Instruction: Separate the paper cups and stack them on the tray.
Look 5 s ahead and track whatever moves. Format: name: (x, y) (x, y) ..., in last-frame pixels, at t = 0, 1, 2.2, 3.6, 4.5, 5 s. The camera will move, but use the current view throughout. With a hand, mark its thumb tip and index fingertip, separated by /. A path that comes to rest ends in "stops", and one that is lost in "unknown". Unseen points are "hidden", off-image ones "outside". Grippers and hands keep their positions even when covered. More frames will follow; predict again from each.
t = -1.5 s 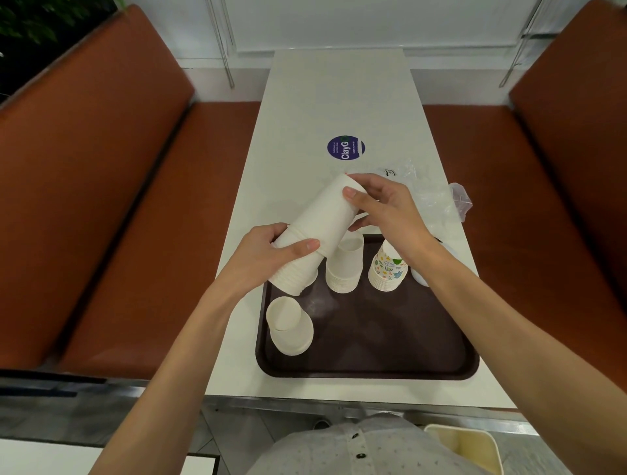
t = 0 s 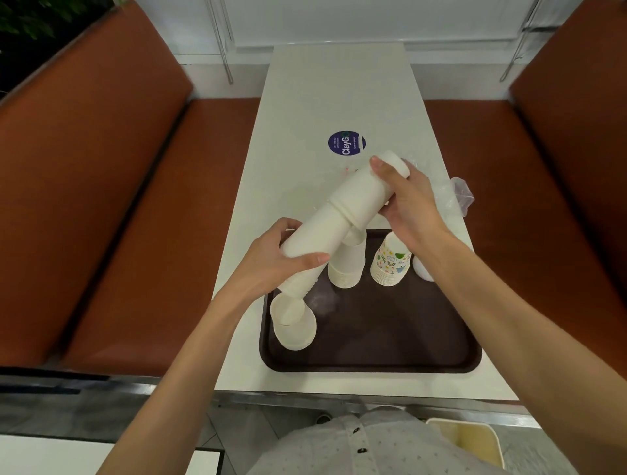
stack of white paper cups: (313, 247) (287, 246) (321, 218) (289, 225) (315, 222) (303, 243)
white paper cup: (369, 190) (346, 248) (349, 255) hidden hidden hidden
white paper cup: hidden hidden hidden (349, 222) (348, 250) (348, 250)
left hand: (329, 254)/(306, 225) (301, 248)/(282, 226) (332, 238)/(301, 215) (289, 241)/(270, 218) (319, 242)/(299, 216) (313, 249)/(299, 225)
right hand: (369, 161)/(372, 162) (337, 249)/(338, 223) (331, 208)/(349, 181) (342, 236)/(357, 192) (362, 198)/(350, 182) (372, 184)/(375, 167)

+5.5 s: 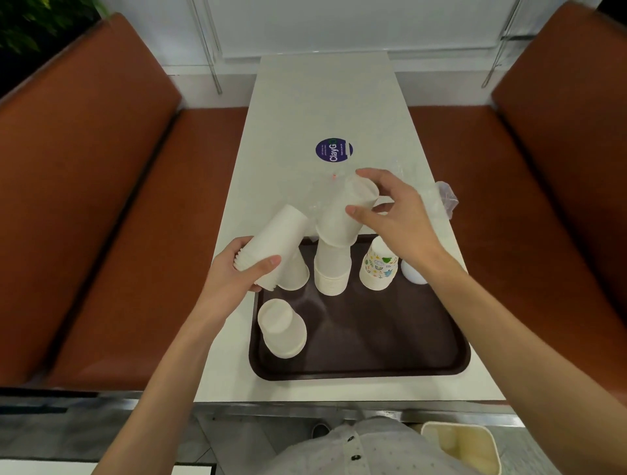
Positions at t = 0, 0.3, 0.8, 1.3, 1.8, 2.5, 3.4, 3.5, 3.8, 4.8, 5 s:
stack of white paper cups: (271, 245) (268, 245) (276, 243) (286, 234) (309, 246) (283, 245) (290, 244) (292, 241) (308, 244) (285, 231) (288, 232)
white paper cup: (347, 211) (333, 232) (329, 244) (334, 254) (334, 254) (334, 254) hidden hidden hidden hidden hidden
white paper cup: hidden hidden hidden hidden hidden (369, 200) (335, 245) (334, 255) (334, 255) hidden hidden
left hand: (276, 253)/(260, 235) (271, 253)/(255, 236) (277, 252)/(262, 234) (287, 243)/(276, 227) (318, 254)/(298, 236) (276, 249)/(266, 235) (281, 248)/(271, 237) (283, 245)/(275, 234) (300, 240)/(293, 230) (273, 235)/(268, 226) (276, 236)/(269, 227)
right hand: (349, 205)/(357, 172) (332, 237)/(333, 199) (334, 246)/(330, 214) (341, 209)/(351, 177) (334, 209)/(331, 196) (381, 174)/(387, 156) (332, 233)/(331, 208) (334, 218)/(335, 199) (334, 215)/(328, 203) (335, 218)/(341, 184) (330, 228)/(332, 194)

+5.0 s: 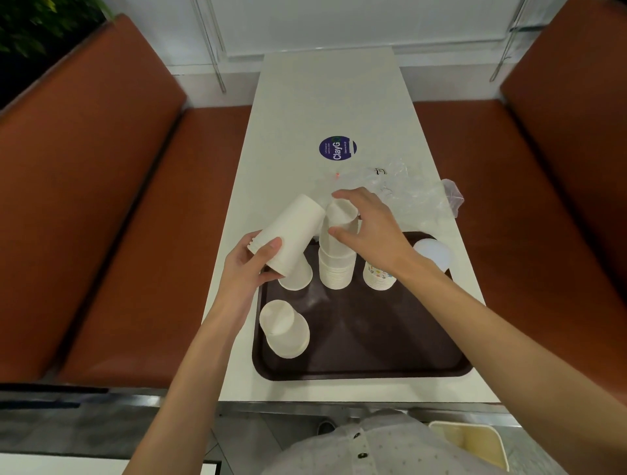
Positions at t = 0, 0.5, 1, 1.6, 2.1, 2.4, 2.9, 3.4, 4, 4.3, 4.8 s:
stack of white paper cups: (289, 233) (303, 226) (298, 239) (288, 228) (303, 228) (320, 219) (359, 183) (338, 235) stops
stack of white paper cups: (284, 329) (284, 329) (284, 329) (284, 329) (284, 329) (284, 329) (284, 329) (284, 329) (284, 329) (289, 327) (309, 321)
white paper cup: (339, 227) (337, 242) (337, 242) hidden hidden hidden hidden hidden hidden hidden hidden
white paper cup: hidden hidden (348, 190) (335, 226) (337, 242) (337, 242) (337, 242) hidden hidden hidden hidden
left hand: (277, 238)/(270, 229) (294, 232)/(288, 226) (299, 247)/(289, 234) (281, 237)/(276, 228) (299, 236)/(291, 225) (324, 232)/(308, 211) (349, 249)/(324, 204) (329, 248)/(313, 217) (241, 299)/(248, 287) (282, 366)/(273, 329) (279, 337)/(278, 326)
right hand: (331, 229)/(334, 195) (344, 195)/(337, 178) (369, 166)/(369, 154) (333, 224)/(336, 190) (341, 201)/(338, 186) (333, 197)/(336, 184) (359, 175)/(373, 139) (332, 242)/(335, 212) (339, 266)/(339, 229) (289, 363)/(303, 305) (294, 350)/(311, 311)

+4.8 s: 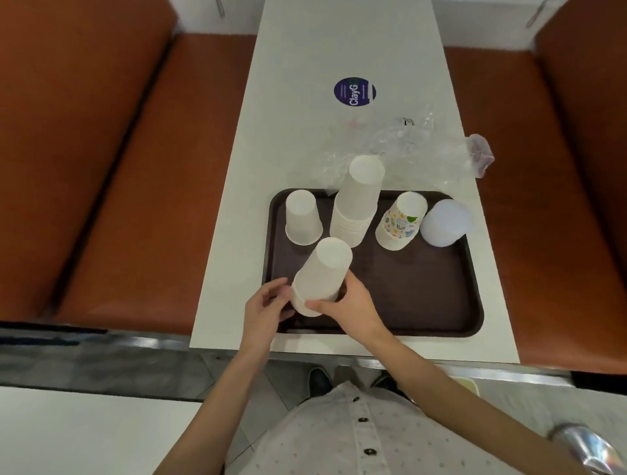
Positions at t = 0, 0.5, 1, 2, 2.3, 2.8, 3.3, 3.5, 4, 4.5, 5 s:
stack of white paper cups: (321, 276) (368, 282) (420, 280) (335, 300) (291, 321) (223, 310) (214, 285) (220, 279) (225, 277) (242, 267) (250, 268)
white paper cup: hidden hidden hidden hidden (319, 280) (292, 197) (288, 192) (289, 184) (294, 213) (283, 208) (283, 208)
left hand: (290, 290)/(288, 279) (369, 311)/(353, 269) (441, 325)/(405, 264) (334, 332)/(311, 295) (294, 338)/(278, 288) (228, 332)/(216, 292) (220, 311)/(206, 279) (225, 304)/(210, 271) (230, 296)/(221, 268) (235, 275)/(241, 267) (241, 308)/(250, 283)
right hand: (306, 304)/(323, 267) (357, 307)/(358, 283) (431, 278)/(418, 246) (342, 326)/(338, 293) (299, 324)/(312, 282) (271, 239)/(307, 192) (279, 223)/(305, 186) (279, 218)/(307, 182) (285, 238)/(311, 213) (265, 250)/(264, 258) (254, 267)/(266, 250)

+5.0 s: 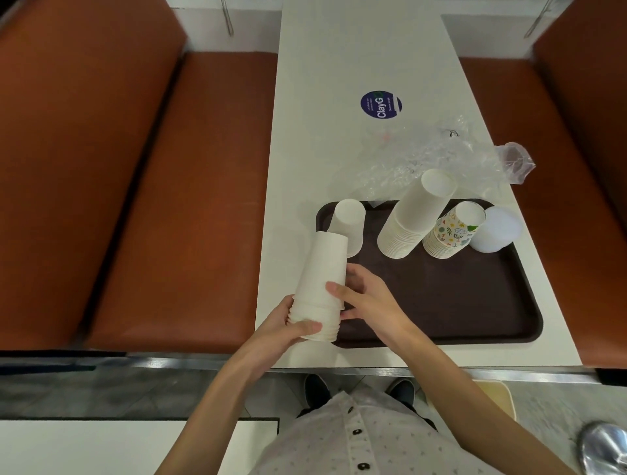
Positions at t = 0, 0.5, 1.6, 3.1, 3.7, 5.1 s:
stack of white paper cups: (320, 286) (322, 288) (292, 278) (315, 274) (304, 295) (295, 268)
white paper cup: hidden hidden (349, 188) (350, 214) (350, 214) hidden
white paper cup: hidden hidden hidden hidden (317, 235) (343, 220)
left hand: (323, 328)/(315, 301) (323, 315)/(309, 275) (296, 294)/(281, 280) (308, 310)/(310, 284) (304, 302)/(300, 278) (298, 294)/(287, 273)
right hand: (327, 285)/(331, 266) (321, 300)/(329, 273) (338, 228)/(360, 187) (314, 301)/(323, 263) (315, 277)/(328, 232) (340, 249)/(359, 206)

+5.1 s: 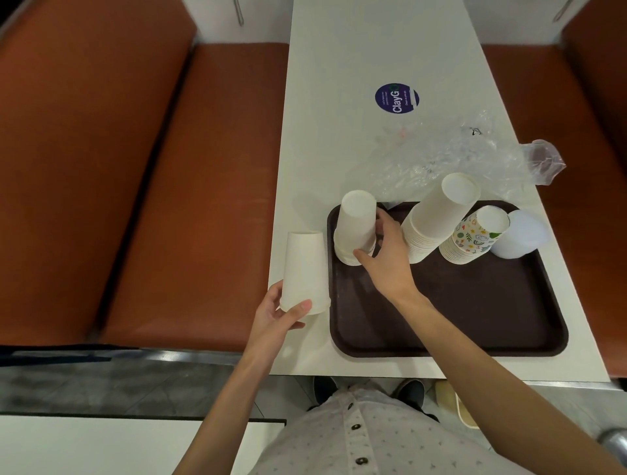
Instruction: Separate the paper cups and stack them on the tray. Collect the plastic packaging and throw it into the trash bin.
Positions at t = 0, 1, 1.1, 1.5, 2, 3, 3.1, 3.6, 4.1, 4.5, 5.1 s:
stack of white paper cups: (306, 273) (315, 276) (318, 274) (338, 261) (386, 177) (357, 229) (356, 229) (361, 230) stops
white paper cup: (356, 224) (350, 236) (352, 235) (352, 235) (352, 235) hidden hidden hidden hidden hidden hidden
left hand: (308, 301)/(297, 280) (319, 307)/(308, 283) (324, 307)/(310, 281) (342, 297)/(327, 261) (351, 268)/(338, 232) (359, 262)/(346, 215) (359, 262)/(346, 217) (344, 283)/(346, 254) (403, 355)/(401, 315) (434, 344)/(435, 325) (593, 131)/(588, 127)
right hand: (352, 254)/(372, 209) (348, 241)/(349, 195) (341, 232)/(347, 192) (335, 250)/(349, 209) (382, 184)/(419, 134) (361, 258)/(355, 206) (361, 258)/(355, 206) (411, 305)/(400, 282) (440, 344)/(444, 319) (507, 343)/(495, 333) outside

